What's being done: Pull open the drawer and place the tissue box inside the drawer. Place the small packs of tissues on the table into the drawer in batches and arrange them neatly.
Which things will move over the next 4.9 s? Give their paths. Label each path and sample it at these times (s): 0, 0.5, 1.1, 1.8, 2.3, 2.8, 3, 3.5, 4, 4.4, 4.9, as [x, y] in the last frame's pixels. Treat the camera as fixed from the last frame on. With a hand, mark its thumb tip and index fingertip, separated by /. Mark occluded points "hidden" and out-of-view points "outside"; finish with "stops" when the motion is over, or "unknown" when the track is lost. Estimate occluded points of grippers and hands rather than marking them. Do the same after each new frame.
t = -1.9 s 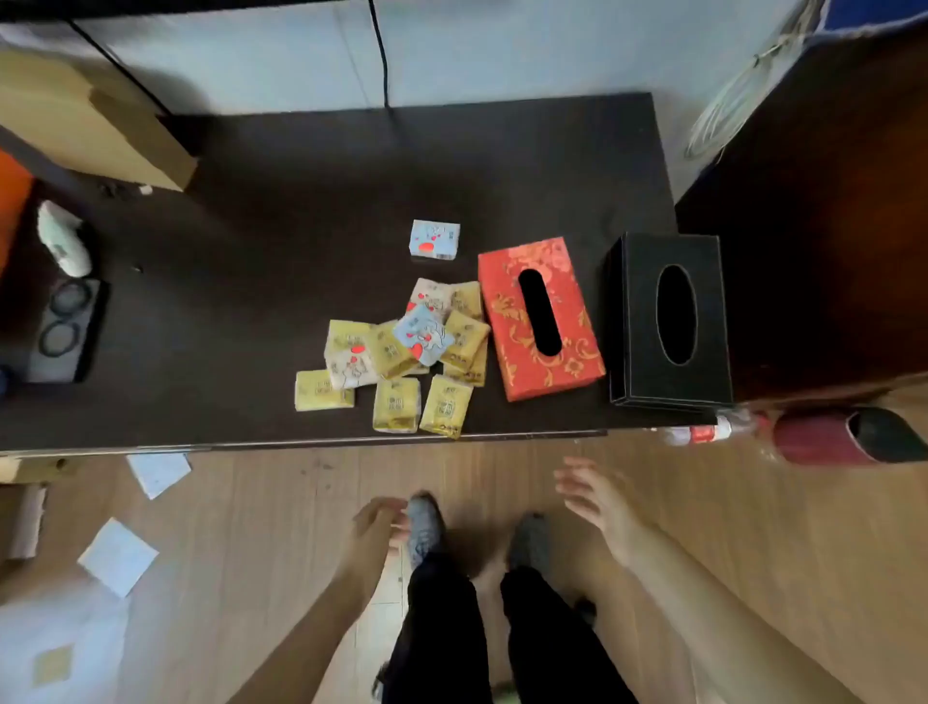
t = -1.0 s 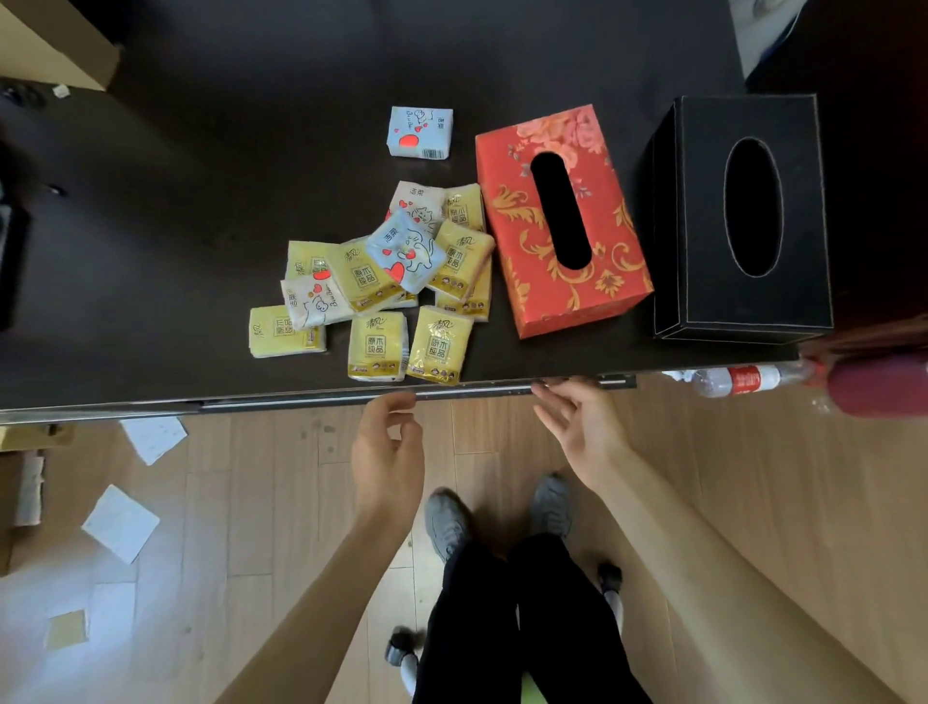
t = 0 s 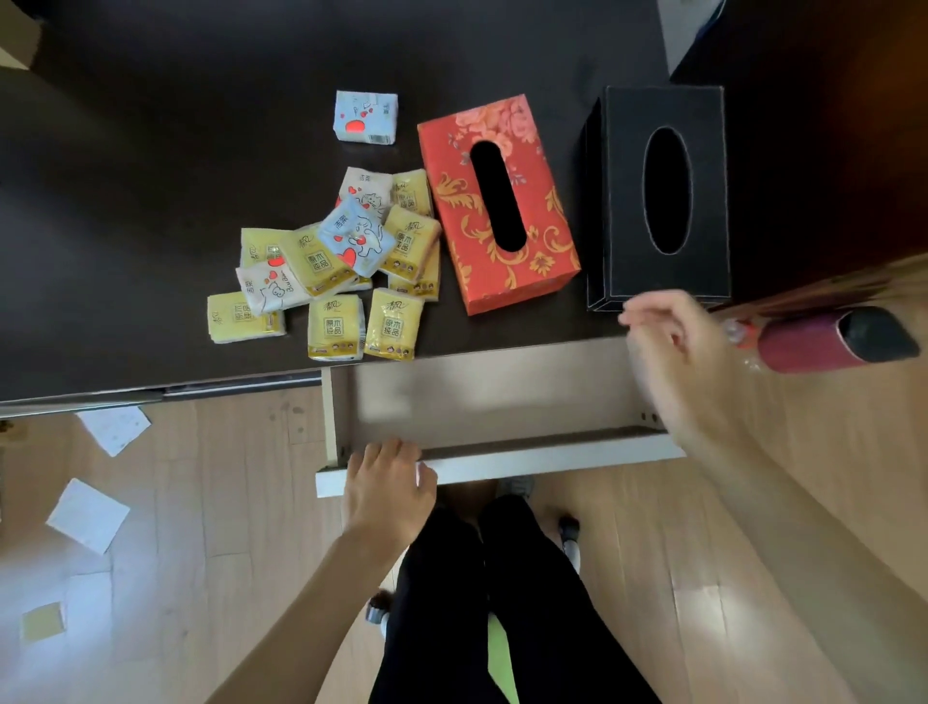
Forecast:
light wooden drawer: [500, 414] [495, 463] stops
red floral tissue box: [497, 202] [497, 201] [511, 229] [489, 435] [493, 476] [483, 478] [484, 479] [516, 476] [517, 488] [526, 489] [526, 489]
black leather tissue box: [663, 195] [661, 196] [719, 256] [609, 403] [602, 452] [581, 449] [580, 450] [612, 448] [612, 459] [589, 442] [589, 442]
left hand: [420, 465]/[414, 464] [484, 217]/[447, 171] [516, 218]/[476, 164] [497, 414]/[449, 385] [496, 452]/[454, 425] [479, 445]/[419, 404] [483, 442]/[429, 387] [507, 440]/[479, 396] [513, 453]/[486, 409] [402, 424]/[399, 399] [336, 382]/[344, 339]
right hand: [636, 321]/[623, 310] [672, 216]/[715, 194] [722, 293]/[743, 266] [613, 436]/[655, 390] [610, 479]/[652, 429] [585, 448]/[613, 382] [587, 430]/[590, 357] [628, 429]/[621, 356] [620, 435]/[619, 363] [516, 390]/[510, 364] [397, 374]/[406, 335]

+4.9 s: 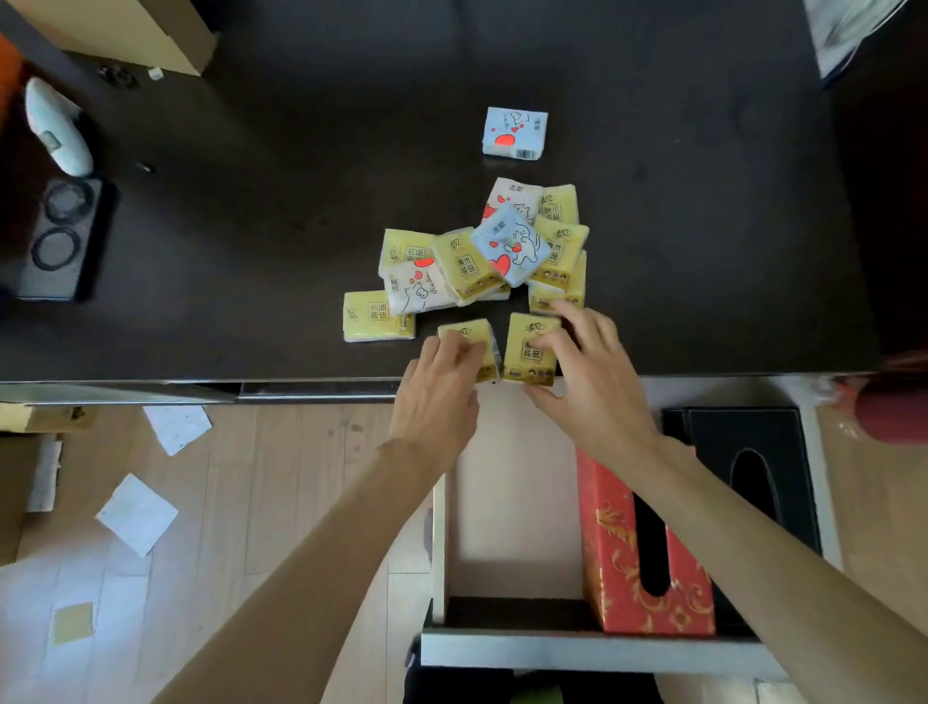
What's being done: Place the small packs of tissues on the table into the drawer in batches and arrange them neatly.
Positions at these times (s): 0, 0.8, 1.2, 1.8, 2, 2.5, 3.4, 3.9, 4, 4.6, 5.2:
yellow tissue pack: [470, 350] [505, 447] [504, 468] [492, 545] [492, 535] [498, 446] [501, 473] stops
yellow tissue pack: [531, 348] [548, 457] [552, 467] [545, 528] [544, 521] [546, 447] [544, 456] stops
yellow tissue pack: [465, 264] [465, 264] [465, 264] [465, 264] [465, 264] [465, 264] [465, 264] [475, 303] [478, 279] [494, 298] [500, 528]
yellow tissue pack: [558, 251] [558, 251] [558, 251] [558, 251] [558, 251] [558, 251] [561, 258] [627, 291] [618, 305] [612, 319] [552, 521]
pale pink cartoon tissue pack: [416, 286] [416, 286] [416, 286] [416, 286] [416, 286] [416, 286] [428, 296] [464, 363] stops
left hand: [464, 392]/[477, 348] [502, 474]/[495, 437] [512, 480]/[499, 444] [498, 546]/[481, 517] [501, 534]/[486, 504] [508, 438]/[502, 405] [440, 310]/[402, 265] [493, 327]/[454, 284] [498, 301]/[468, 251] [517, 330]/[488, 257] [504, 549]/[518, 512]
right hand: [529, 390]/[543, 350] [540, 486]/[568, 461] [546, 489]/[557, 440] [536, 534]/[558, 504] [533, 530]/[548, 487] [538, 452]/[548, 410] [545, 300]/[587, 225] [607, 319]/[652, 270] [602, 340]/[643, 280] [589, 357]/[622, 290] [551, 550]/[537, 496]

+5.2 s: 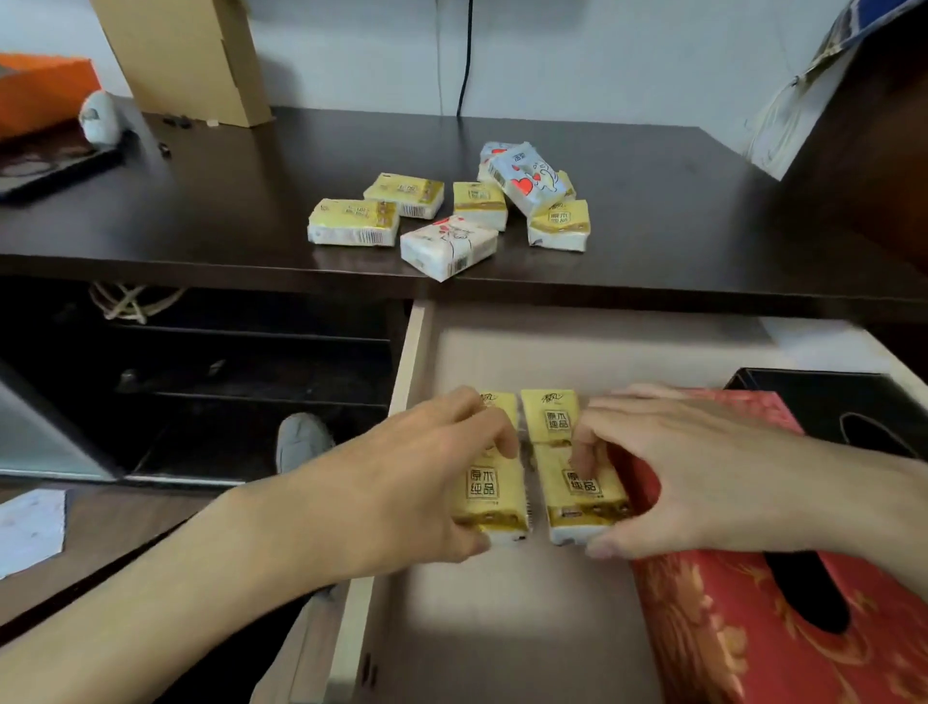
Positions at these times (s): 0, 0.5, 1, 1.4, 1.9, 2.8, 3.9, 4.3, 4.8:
yellow tissue pack: [490, 494] [499, 518] [503, 517] [515, 506] [500, 501] stops
yellow tissue pack: [581, 491] [567, 509] [579, 511] [588, 501] [574, 501] stops
yellow tissue pack: [352, 222] [352, 222] [352, 222] [352, 222] [352, 222] [365, 238] [619, 253] [611, 295] [555, 434]
yellow tissue pack: [558, 225] [558, 225] [558, 225] [558, 225] [558, 225] [580, 241] [709, 260] [726, 276] [688, 410]
left hand: [496, 556]/[521, 460] [529, 565]/[516, 478] [499, 532]/[478, 453] [509, 514]/[502, 467] [532, 439]/[525, 400] [371, 248]/[355, 230] [647, 278]/[620, 250] [603, 309]/[606, 283] unknown
right hand: [586, 545]/[551, 453] [556, 555]/[567, 487] [564, 563]/[557, 449] [561, 542]/[582, 456] [544, 466]/[560, 402] [567, 270]/[584, 256] [685, 283]/[692, 271] [698, 302]/[701, 263] unknown

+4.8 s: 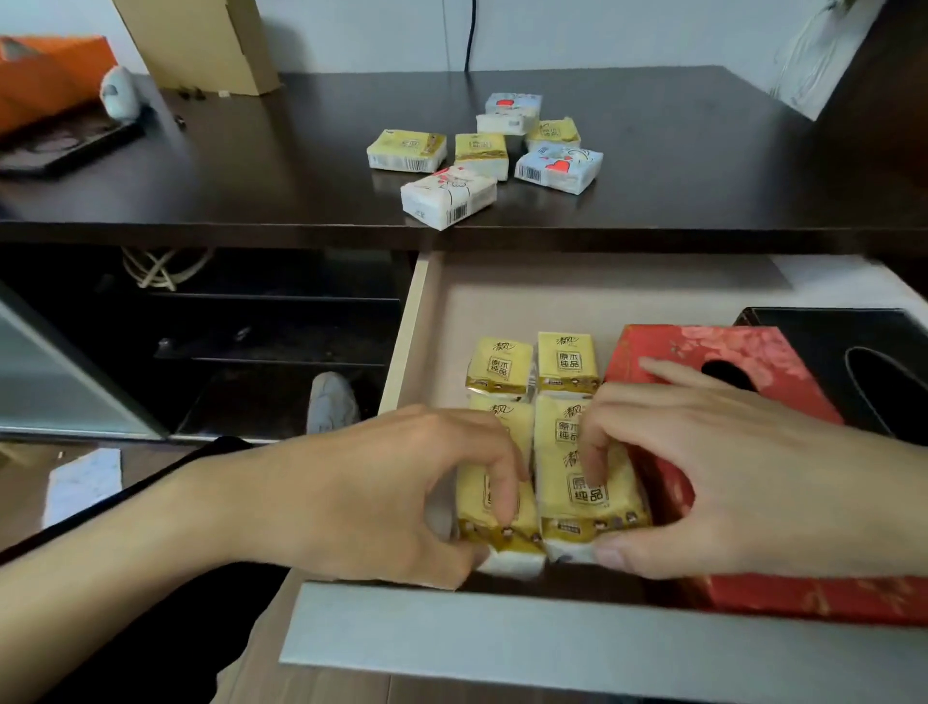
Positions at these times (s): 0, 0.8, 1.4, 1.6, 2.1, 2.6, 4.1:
yellow tissue pack: [567, 363] [570, 362] [571, 376] [570, 376] [586, 371] stops
yellow tissue pack: [503, 424] [496, 438] [514, 453] [514, 454] [510, 446] stops
yellow tissue pack: [563, 424] [570, 437] [585, 453] [588, 453] [585, 446] stops
yellow tissue pack: [543, 359] [476, 541] [520, 548] [523, 546] [510, 484] stops
yellow tissue pack: [670, 334] [603, 544] stops
yellow tissue pack: [406, 150] [406, 150] [406, 150] [406, 150] [406, 150] [406, 150] [473, 237]
yellow tissue pack: [481, 154] [481, 154] [481, 154] [481, 154] [481, 154] [481, 154] [552, 198]
light blue cartoon tissue pack: [558, 167] [558, 167] [558, 167] [558, 167] [558, 167] [555, 169] [567, 137]
pale pink cartoon tissue pack: [448, 196] [448, 196] [448, 196] [448, 196] [448, 196] [450, 180] [332, 176]

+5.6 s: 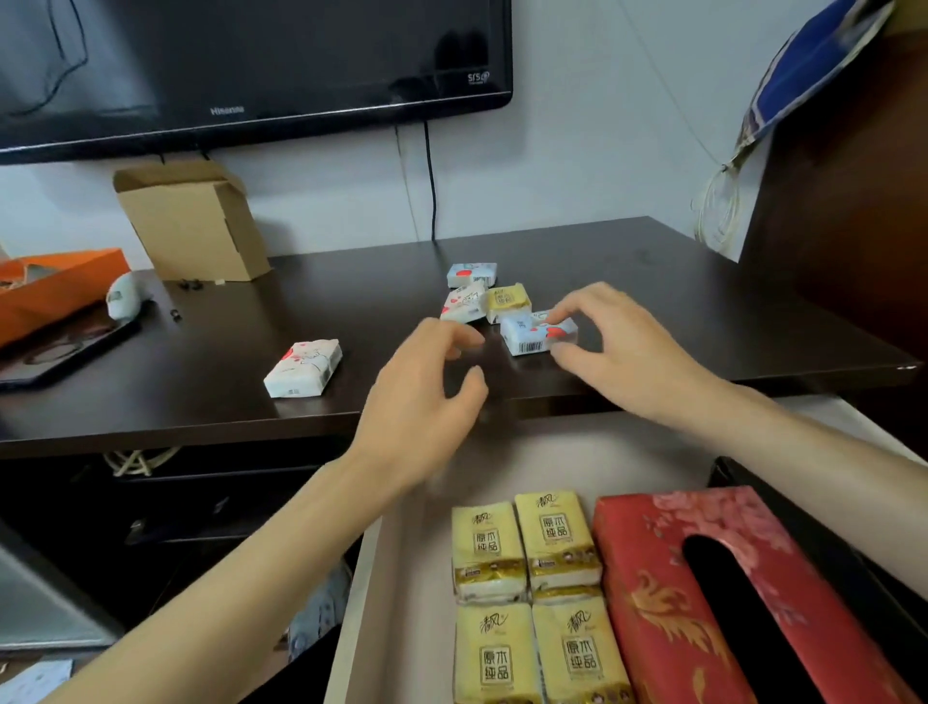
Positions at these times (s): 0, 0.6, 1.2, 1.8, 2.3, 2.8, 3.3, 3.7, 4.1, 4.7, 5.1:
light blue cartoon tissue pack: [536, 332] [544, 329] [577, 311] [577, 309] [571, 325] [569, 333] [567, 336] [571, 450] [580, 605] [579, 641] [576, 660]
light blue cartoon tissue pack: [471, 274] [471, 274] [486, 273] [507, 300] [478, 369] [488, 384] [495, 386] [490, 438] [493, 624] [501, 658] [496, 655]
pale pink cartoon tissue pack: [464, 302] [434, 313] stops
left hand: [476, 366]/[481, 340] [453, 337]/[428, 328] [500, 270]/[466, 274] [522, 320]/[500, 283] [507, 378]/[438, 381] [516, 425]/[476, 351] [511, 414]/[482, 348] [498, 492]/[487, 393] outside/[503, 553] outside/[506, 590] outside/[508, 591]
right hand: [557, 344]/[550, 327] [550, 342]/[557, 325] [556, 321]/[597, 307] [566, 321]/[598, 317] [538, 347]/[583, 331] [559, 354]/[553, 301] [565, 363]/[553, 300] [576, 489]/[550, 386] [574, 656]/[524, 529] outside/[495, 566] outside/[499, 586]

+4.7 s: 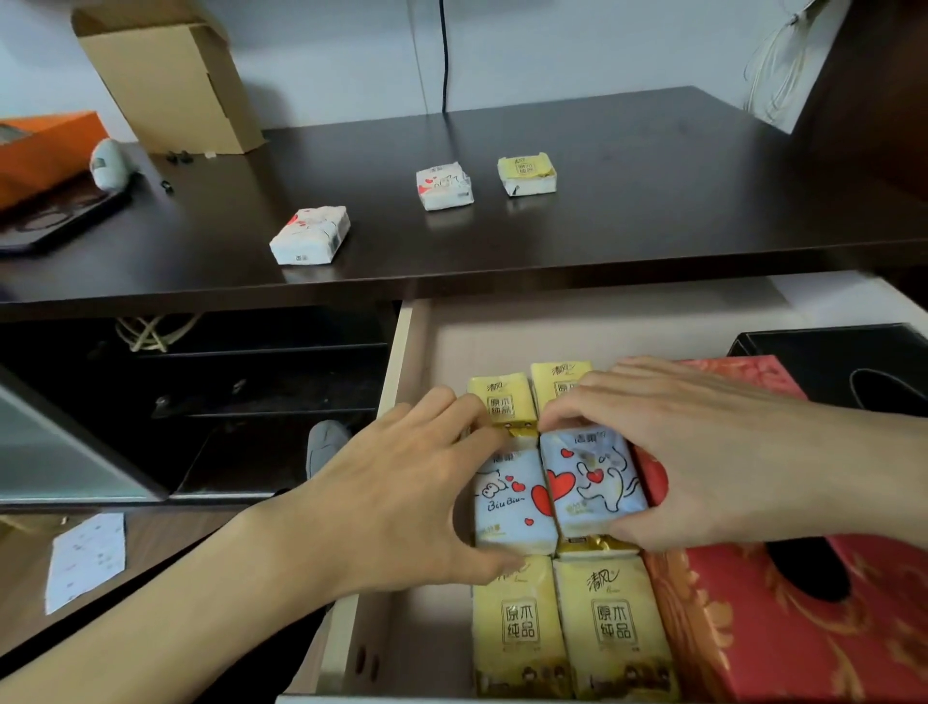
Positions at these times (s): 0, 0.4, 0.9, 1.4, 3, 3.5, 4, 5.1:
yellow tissue pack: [561, 385] [561, 385] [561, 385] [561, 385] [561, 385] [561, 385] [567, 399] [572, 404]
pale pink cartoon tissue pack: [310, 235] [310, 235] [310, 235] [339, 236] hidden hidden [508, 598] [508, 598]
pale pink cartoon tissue pack: [444, 186] [444, 186] [444, 186] [444, 186] hidden hidden [609, 600] [609, 600]
left hand: [533, 565]/[520, 441] [534, 547]/[523, 441] [407, 227]/[403, 208] [356, 254]/[344, 234] unknown
right hand: [571, 536]/[512, 418] [573, 537]/[515, 436] [518, 239]/[500, 218] [515, 203]/[522, 185] unknown

